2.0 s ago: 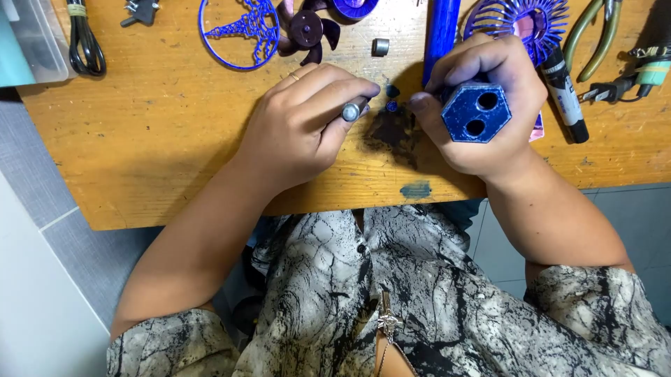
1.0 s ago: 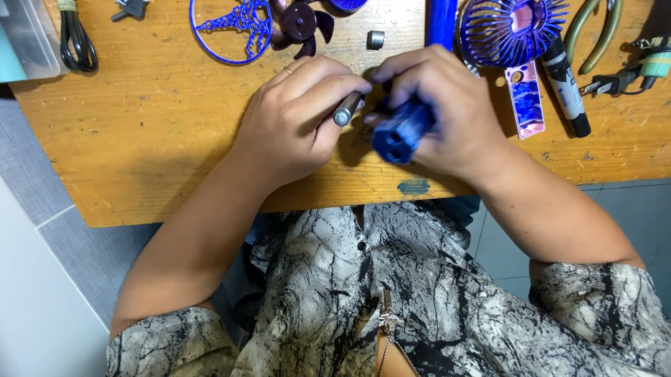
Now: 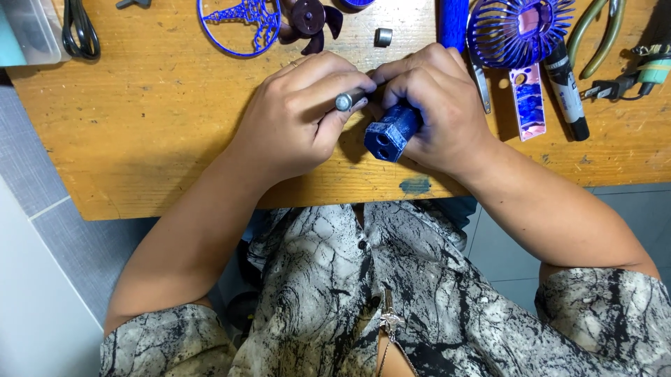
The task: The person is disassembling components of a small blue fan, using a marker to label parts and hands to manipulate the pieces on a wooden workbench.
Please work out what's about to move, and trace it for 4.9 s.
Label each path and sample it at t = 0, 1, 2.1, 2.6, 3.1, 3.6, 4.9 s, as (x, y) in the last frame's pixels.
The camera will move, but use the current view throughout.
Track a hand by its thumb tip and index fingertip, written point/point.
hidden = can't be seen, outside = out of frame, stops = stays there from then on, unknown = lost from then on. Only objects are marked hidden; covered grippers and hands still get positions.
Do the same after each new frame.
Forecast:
blue hexagonal metal block: (393, 131) (390, 133) (488, 112) (402, 133) stops
gray pen-style screwdriver: (351, 98) (367, 107) (379, 91) (368, 99) (353, 91) (358, 96) (368, 111)
right hand: (370, 102)/(392, 104) (369, 102)/(390, 102) (457, 146)/(487, 76) (373, 109)/(401, 105) (369, 108)/(401, 106) (368, 107)/(399, 108) (374, 103)/(398, 105)

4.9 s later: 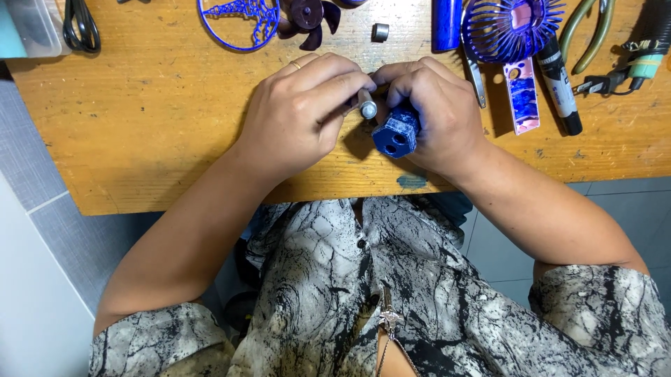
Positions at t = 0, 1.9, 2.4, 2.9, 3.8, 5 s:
blue hexagonal metal block: (396, 131) (447, 140) (496, 79) (457, 85) (401, 134) (395, 132)
gray pen-style screwdriver: (366, 105) (376, 96) (374, 90) (373, 104) (377, 108) (367, 104)
right hand: (371, 98)/(395, 99) (449, 150)/(496, 99) (469, 128)/(509, 24) (442, 106)/(475, 53) (371, 100)/(397, 104) (365, 104)/(392, 103)

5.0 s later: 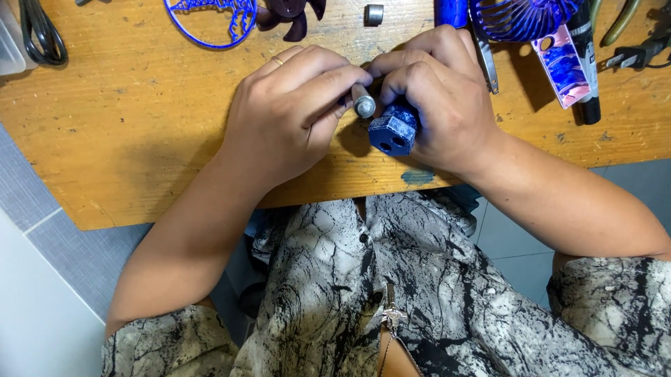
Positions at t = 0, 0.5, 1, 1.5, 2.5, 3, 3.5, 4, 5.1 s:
blue hexagonal metal block: (394, 129) (393, 127) (395, 127) (396, 126) (440, 123) (576, 116) (462, 97) (526, 104) hidden
gray pen-style screwdriver: (362, 99) (362, 96) (364, 107) (363, 109) (364, 102) (368, 80) (364, 79) (372, 77) (386, 98)
left hand: (340, 85)/(364, 78) (339, 85)/(364, 76) (341, 89)/(367, 77) (348, 83)/(365, 76) (330, 85)/(362, 77) (333, 83)/(361, 73) (323, 93)/(360, 77) (334, 82)/(366, 73) (348, 93)/(358, 78)
right hand: (360, 99)/(390, 96) (360, 95)/(388, 95) (354, 96)/(389, 95) (351, 100)/(389, 93) (384, 97)/(431, 78) (476, 168)/outside (440, 151)/(479, 25) (502, 154)/(540, 44) (377, 136)/(378, 61)

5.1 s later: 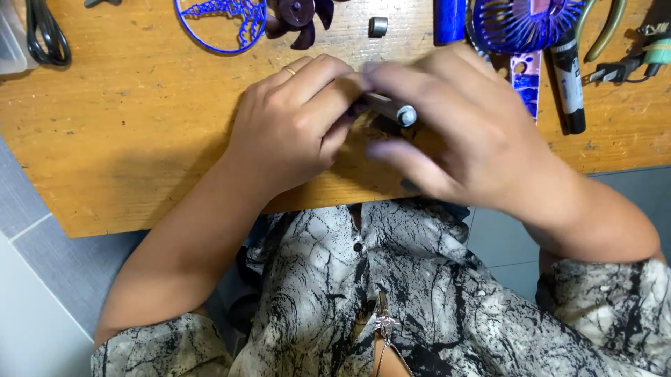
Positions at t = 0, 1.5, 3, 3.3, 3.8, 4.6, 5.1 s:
gray pen-style screwdriver: (389, 108) (511, 108) (427, 99) (421, 103) (398, 101) (396, 107) (392, 99)
small round blue motor part: hidden (364, 70) (352, 87) (353, 86) (353, 81) hidden hidden
left hand: (353, 102)/(363, 88) (351, 75)/(357, 53) (353, 104)/(348, 79) (351, 101)/(347, 78) (347, 120)/(365, 53) (409, 112)/(415, 91) (401, 113)/(409, 90)
right hand: (384, 143)/(386, 72) (495, 111)/(531, 90) (396, 98)/(393, 82) (390, 101)/(385, 88) (367, 89)/(373, 86) (390, 82)/(396, 68) (434, 115)/(475, 68)

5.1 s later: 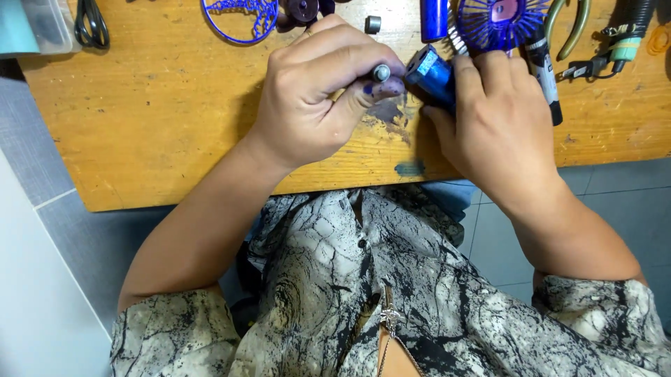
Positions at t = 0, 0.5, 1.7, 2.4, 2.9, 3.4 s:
blue hexagonal metal block: (434, 80) outside (554, 57) (507, 49) (549, 49) (437, 75)
gray pen-style screwdriver: (381, 73) (388, 75) (382, 67) (383, 63) (386, 57) hidden
left hand: (387, 80)/(397, 68) (395, 81)/(402, 70) (398, 80)/(401, 66) (393, 72)/(400, 61) (394, 70)/(403, 59) (401, 67)/(398, 66)
right hand: (429, 110)/(463, 65) (606, 108)/(591, 87) (533, 126)/outside (496, 112)/outside (516, 116)/outside (443, 120)/(466, 9)

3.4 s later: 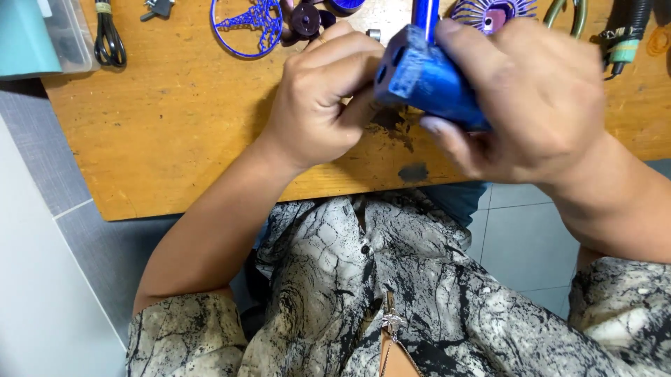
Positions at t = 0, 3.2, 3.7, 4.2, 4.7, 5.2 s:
blue hexagonal metal block: (432, 84) (446, 78) stops
left hand: (397, 78)/(395, 76) (388, 72)/(397, 54) (391, 71)/(399, 53) (391, 72)/(396, 52) (387, 68)/(393, 50) (386, 65)/(393, 48)

